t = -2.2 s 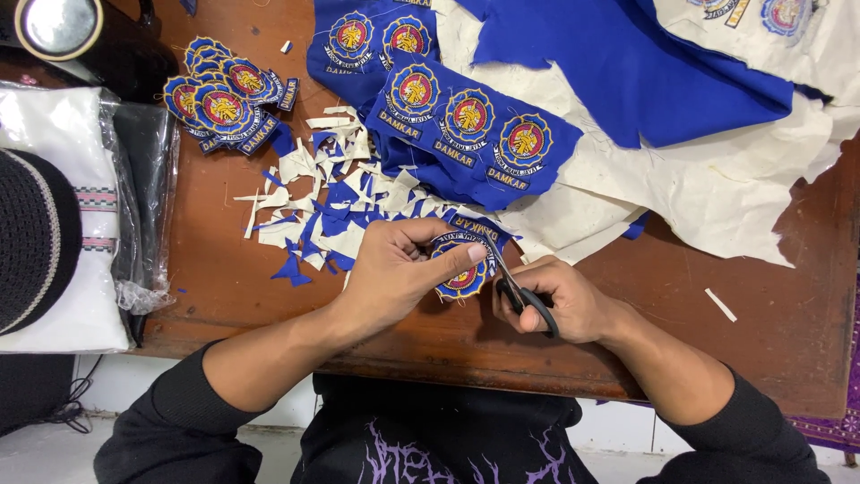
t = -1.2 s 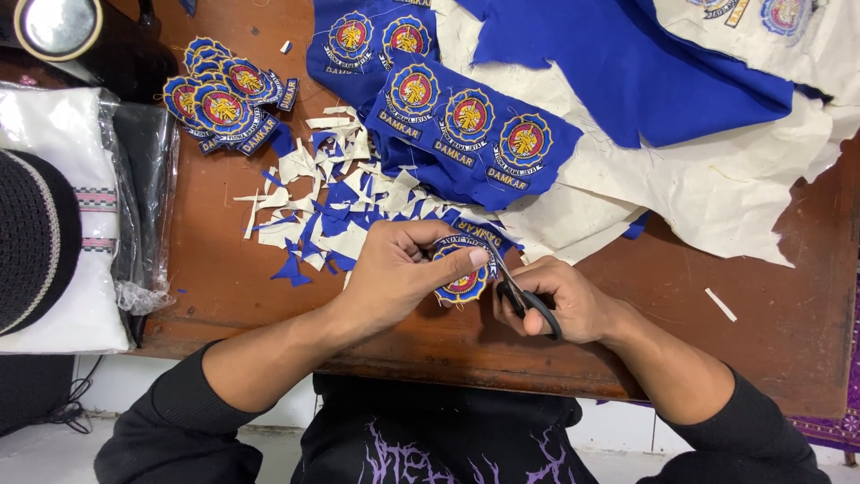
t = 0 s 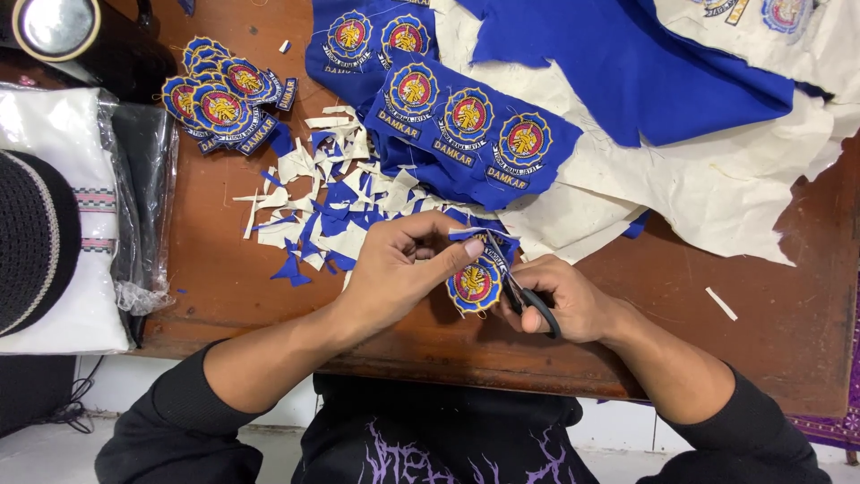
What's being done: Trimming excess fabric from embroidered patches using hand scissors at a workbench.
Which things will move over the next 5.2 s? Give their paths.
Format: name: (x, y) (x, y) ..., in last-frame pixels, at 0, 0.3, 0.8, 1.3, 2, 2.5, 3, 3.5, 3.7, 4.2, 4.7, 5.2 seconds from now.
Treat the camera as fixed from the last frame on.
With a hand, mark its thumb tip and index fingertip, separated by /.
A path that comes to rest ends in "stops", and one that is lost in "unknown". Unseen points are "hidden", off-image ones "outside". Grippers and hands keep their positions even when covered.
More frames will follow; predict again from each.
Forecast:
black-handled scissors: (515, 288) (519, 292) (535, 308) (535, 306) (543, 321) (537, 329) (539, 337) (538, 338) (537, 330) (541, 323) (519, 300) (561, 241)
blue embroidered DAMKAR patch: (477, 274) (485, 279) (499, 280) (495, 278) (495, 295) (493, 293) (502, 294) (507, 289) (498, 287) (510, 276) (508, 264) (475, 213)
left hand: (475, 247)/(475, 244) (478, 252)/(480, 252) (478, 260)/(484, 267) (479, 256)/(477, 269) (477, 268)/(471, 294) (476, 269)/(464, 294) (478, 273)/(472, 298) (482, 271)/(478, 292) (477, 260)/(473, 265) (483, 267)/(471, 293) (471, 254)/(461, 270) (446, 213)/(450, 196)
right hand: (518, 326)/(519, 328) (518, 327)/(518, 325) (514, 330)/(513, 321) (501, 320)/(511, 317) (510, 330)/(509, 327) (500, 341)/(505, 318) (503, 343)/(498, 318) (489, 332)/(499, 327) (497, 329)/(502, 326) (492, 318)/(505, 339) (486, 309)/(488, 325) (521, 257)/(521, 266)

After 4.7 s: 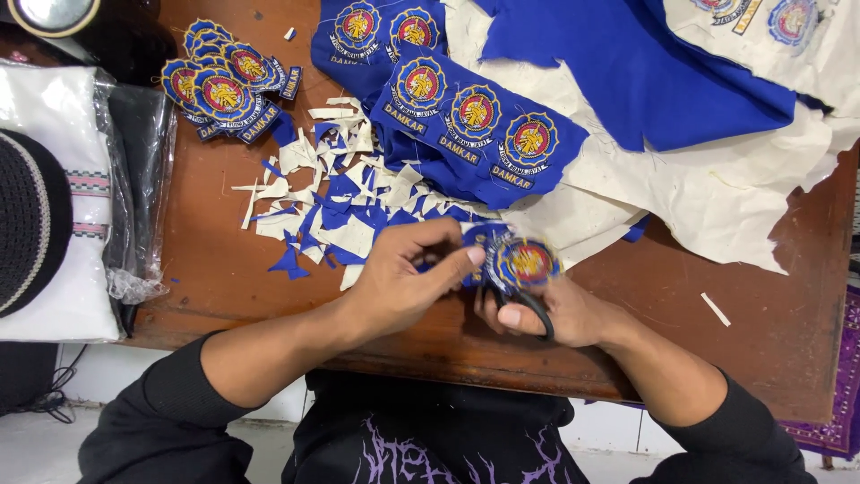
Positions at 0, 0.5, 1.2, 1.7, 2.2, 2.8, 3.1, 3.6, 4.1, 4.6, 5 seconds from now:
black-handled scissors: (521, 298) (565, 241) (516, 259) (512, 260) (507, 270) (507, 267) (507, 270) (504, 286) stops
blue embroidered DAMKAR patch: (512, 262) (481, 210) (477, 224) (477, 237) (481, 251) (473, 256) (477, 263) (481, 260) (484, 261) stops
left hand: (476, 251)/(465, 267) (452, 209)/(455, 192) (462, 211)/(468, 211) (472, 220)/(472, 214) (480, 238)/(477, 230) (474, 236)/(477, 235) (481, 244)/(482, 245) (482, 243)/(475, 247) (484, 247)/(474, 252) (486, 251)/(475, 253) (487, 253)/(477, 256)
right hand: (489, 306)/(489, 323) (525, 256)/(524, 264) (495, 281)/(539, 282) (494, 286)/(536, 286) (485, 300)/(528, 297) (490, 289)/(533, 285) (489, 296)/(533, 285) (478, 311)/(506, 322) (493, 307)/(476, 326) stops

